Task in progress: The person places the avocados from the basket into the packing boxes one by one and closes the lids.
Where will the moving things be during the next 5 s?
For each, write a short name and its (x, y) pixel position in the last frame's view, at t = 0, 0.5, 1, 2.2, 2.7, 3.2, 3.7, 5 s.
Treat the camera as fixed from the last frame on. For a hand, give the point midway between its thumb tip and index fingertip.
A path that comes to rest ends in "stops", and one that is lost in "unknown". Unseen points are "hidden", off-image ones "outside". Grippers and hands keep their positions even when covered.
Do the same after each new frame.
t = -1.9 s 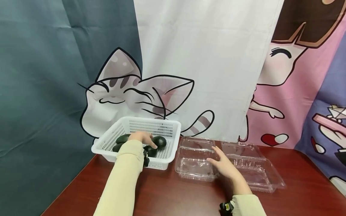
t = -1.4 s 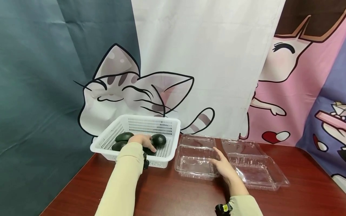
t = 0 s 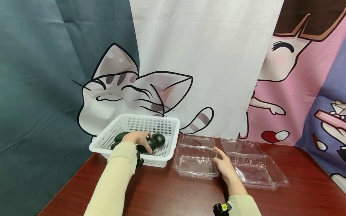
dark green avocado: (150, 144) (152, 140) (157, 137) (171, 135) (180, 139) (186, 142) (191, 147) (196, 155)
left hand: (151, 146) (153, 141) (158, 137) (173, 134) (183, 139) (189, 143) (194, 147) (198, 155)

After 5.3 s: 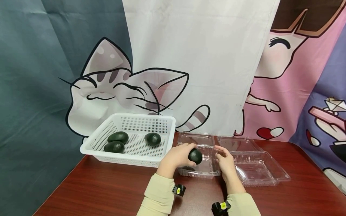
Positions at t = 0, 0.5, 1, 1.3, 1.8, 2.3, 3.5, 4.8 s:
left hand: (197, 157) (197, 160) (196, 160) (196, 160) (197, 155) (195, 156) (196, 159) (174, 111)

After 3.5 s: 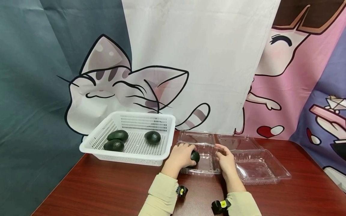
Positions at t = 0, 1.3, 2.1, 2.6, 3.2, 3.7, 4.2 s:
dark green avocado: (152, 137) (152, 137) (152, 137) (154, 139) (155, 137) (157, 132) (162, 126)
left hand: (196, 158) (173, 109) (155, 133) (155, 138) (154, 139) (157, 135) (162, 127)

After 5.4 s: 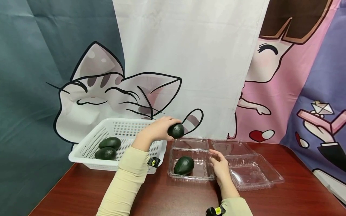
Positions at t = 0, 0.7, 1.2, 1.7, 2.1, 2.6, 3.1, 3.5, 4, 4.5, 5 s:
dark green avocado: (176, 131) (184, 137) (189, 142) (195, 146) (200, 154) (202, 159) (203, 161) (203, 165) (204, 168) (204, 167) (205, 170)
left hand: (177, 131) (185, 138) (191, 144) (196, 148) (201, 156) (202, 162) (202, 164) (200, 169) (200, 172) (200, 171) (195, 160)

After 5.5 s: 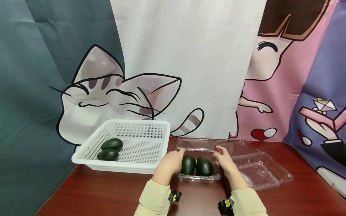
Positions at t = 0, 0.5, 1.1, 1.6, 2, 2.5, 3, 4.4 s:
left hand: (183, 159) (183, 158) (183, 158) (180, 147) (179, 136) (188, 147) (181, 138) (189, 162)
right hand: (215, 152) (214, 148) (217, 148) (216, 147) (216, 149) (214, 144) (219, 143) (218, 155)

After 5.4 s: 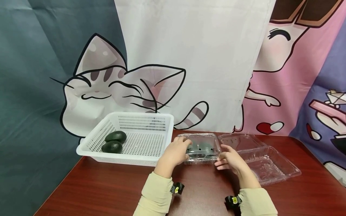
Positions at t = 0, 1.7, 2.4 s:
clear plastic clamshell box: (200, 149) (192, 139) (191, 139)
clear plastic clamshell box: (260, 159) (256, 160) (236, 157)
left hand: (190, 151) (188, 143) (184, 141)
right hand: (221, 151) (291, 157) (262, 158)

